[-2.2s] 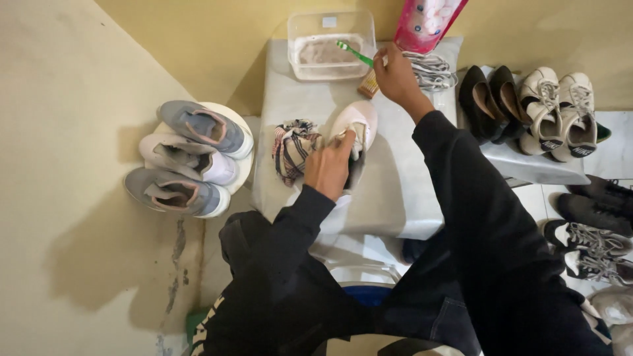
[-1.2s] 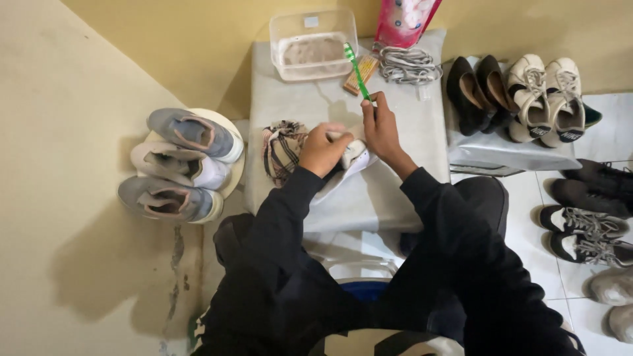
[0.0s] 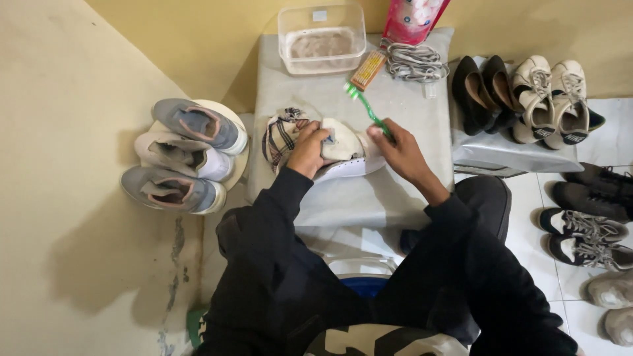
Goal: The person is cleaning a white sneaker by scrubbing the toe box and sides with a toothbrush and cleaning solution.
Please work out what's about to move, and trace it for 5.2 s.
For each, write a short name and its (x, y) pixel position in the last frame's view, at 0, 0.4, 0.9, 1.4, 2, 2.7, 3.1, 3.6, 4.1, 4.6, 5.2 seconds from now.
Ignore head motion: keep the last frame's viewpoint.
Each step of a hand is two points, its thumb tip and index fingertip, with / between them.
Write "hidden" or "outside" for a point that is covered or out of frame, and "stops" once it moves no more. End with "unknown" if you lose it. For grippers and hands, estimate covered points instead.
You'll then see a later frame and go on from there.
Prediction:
green toothbrush: (374, 117) (367, 140) (346, 141) (335, 134) (339, 144) (359, 156) (348, 151) (341, 152) (350, 161) (348, 161) (352, 143)
left hand: (331, 129)/(332, 125) (322, 122)/(322, 113) (324, 125)/(324, 124) (325, 140)/(324, 131) (317, 127)/(320, 124) (321, 128)/(324, 131) (317, 130)/(320, 129) (318, 125)/(322, 127) (318, 131)/(310, 127) (322, 124)/(323, 123) (334, 134)/(335, 127)
right hand: (371, 131)/(369, 133) (382, 149)/(377, 155) (363, 166)/(348, 145) (351, 156)/(337, 136) (358, 165)/(344, 149) (381, 173)/(367, 160) (370, 166)/(359, 158) (357, 167)/(343, 152) (370, 186)/(358, 172) (367, 174)/(357, 164) (367, 162)/(356, 146)

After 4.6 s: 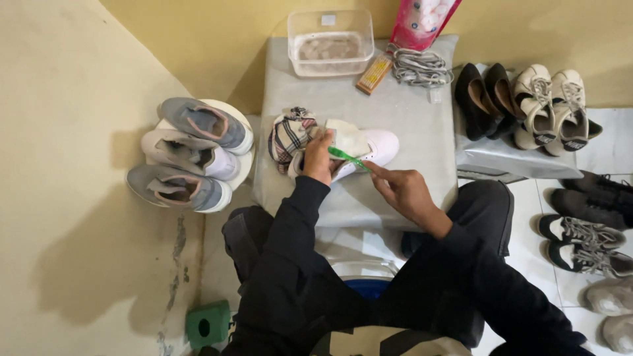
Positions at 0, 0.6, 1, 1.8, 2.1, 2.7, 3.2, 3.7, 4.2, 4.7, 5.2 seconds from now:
green toothbrush: (358, 163) (362, 145) (367, 137) (365, 147) (359, 152) (370, 142) (357, 156) (361, 144) (364, 137) (361, 147) (364, 148)
left hand: (331, 127)/(331, 126) (342, 137)/(343, 130) (344, 143)/(343, 134) (332, 136)/(342, 134) (342, 140)/(344, 137) (352, 147)/(351, 141) (351, 148)/(350, 133) (350, 148)/(345, 132) (353, 146)/(351, 136) (342, 145)/(343, 140) (339, 145)/(345, 137)
right hand: (376, 176)/(366, 166) (376, 164)/(365, 149) (382, 153)/(372, 137) (384, 162)/(373, 150) (377, 168)/(367, 153) (386, 160)/(376, 144) (375, 173)/(363, 159) (378, 162)/(367, 147) (381, 153)/(370, 139) (383, 167)/(370, 150) (385, 168)/(374, 158)

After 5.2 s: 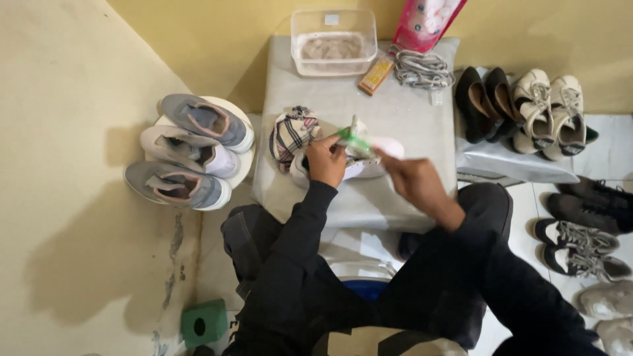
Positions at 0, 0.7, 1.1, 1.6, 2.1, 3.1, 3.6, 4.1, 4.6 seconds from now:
green toothbrush: (367, 146) (376, 160) (368, 150) (374, 152) (383, 150) (379, 146) (367, 132) (381, 104) (356, 54)
left hand: (341, 143)/(347, 135) (338, 129)/(338, 129) (339, 127)/(340, 127) (339, 127)/(339, 127) (320, 126)/(324, 126) (332, 118)/(336, 120) (332, 115)/(330, 113) (331, 117)/(334, 114) (343, 122)/(337, 132)
right hand: (388, 167)/(377, 156) (397, 175)/(385, 163) (379, 150)/(388, 164) (381, 149)/(402, 169) (389, 149)/(411, 168) (384, 144)/(411, 152) (373, 125)/(395, 147) (384, 110)/(398, 132) (366, 56)/(365, 53)

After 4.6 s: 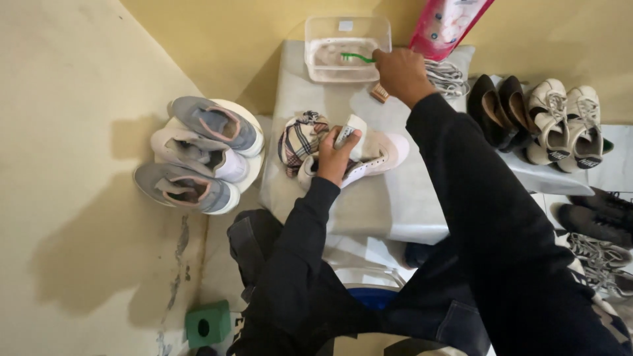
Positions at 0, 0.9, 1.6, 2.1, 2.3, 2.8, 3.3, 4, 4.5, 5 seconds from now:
green toothbrush: (372, 60) (389, 77) (397, 157) (390, 165) (384, 147) (377, 146) (380, 143) (384, 170) (381, 167) (377, 158)
left hand: (358, 131)/(351, 140) (348, 124)/(338, 122) (343, 124)/(338, 121) (337, 127)/(332, 124) (341, 124)/(336, 122) (345, 120)/(340, 114) (344, 123)/(338, 120) (338, 121)/(332, 119) (348, 115)/(336, 115) (347, 116)/(339, 113)
right hand: (381, 63)/(380, 60) (400, 80)/(407, 83) (409, 173)/(403, 160) (405, 194)/(390, 167) (393, 174)/(384, 150) (386, 173)/(379, 148) (389, 173)/(381, 147) (397, 200)/(387, 174) (393, 194)/(382, 168) (386, 185)/(375, 159)

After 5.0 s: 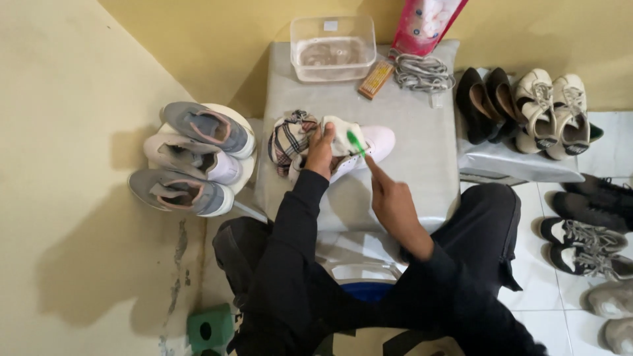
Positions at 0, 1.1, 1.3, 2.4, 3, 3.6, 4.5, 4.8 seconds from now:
green toothbrush: (365, 155) (368, 151) (369, 165) (364, 144) (365, 141) (363, 148) (367, 147) (368, 145)
left hand: (334, 116)/(327, 113) (337, 120)/(342, 126) (337, 117)/(343, 124) (336, 122)/(339, 129) (331, 118)/(338, 125) (329, 120)/(334, 128) (331, 117)/(342, 129) (330, 115)/(340, 126)
right hand: (375, 181)/(363, 156) (382, 180)/(370, 154) (384, 193)/(372, 167) (375, 162)/(366, 142) (381, 158)/(368, 141) (375, 170)/(366, 153) (378, 161)/(374, 157) (381, 158)/(377, 153)

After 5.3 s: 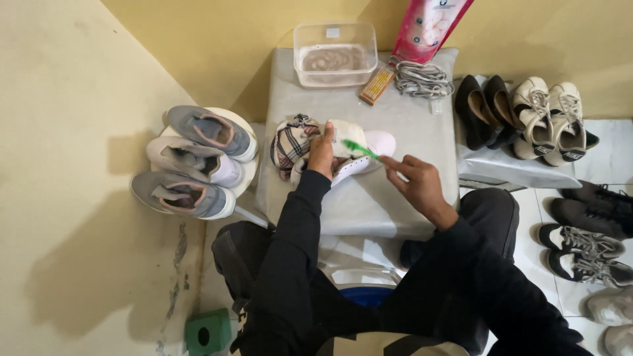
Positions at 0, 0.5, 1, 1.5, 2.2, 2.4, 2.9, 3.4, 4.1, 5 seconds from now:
green toothbrush: (373, 155) (365, 156) (364, 159) (362, 152) (367, 147) (359, 154) (359, 157) (361, 155) (373, 144) (362, 137)
left hand: (332, 119)/(343, 131) (331, 121)/(342, 133) (333, 119)/(345, 131) (330, 122)/(340, 131) (331, 121)/(341, 128) (331, 120)/(341, 127) (330, 121)/(340, 128) (331, 120)/(341, 127) (331, 120)/(341, 126) (347, 137)/(341, 127)
right hand: (389, 169)/(382, 160) (381, 168)/(375, 160) (381, 170)/(374, 164) (376, 168)/(372, 166) (379, 161)/(374, 156) (375, 168)/(368, 161) (376, 168)/(369, 161) (380, 166)/(369, 158) (388, 158)/(381, 151) (376, 151)/(372, 148)

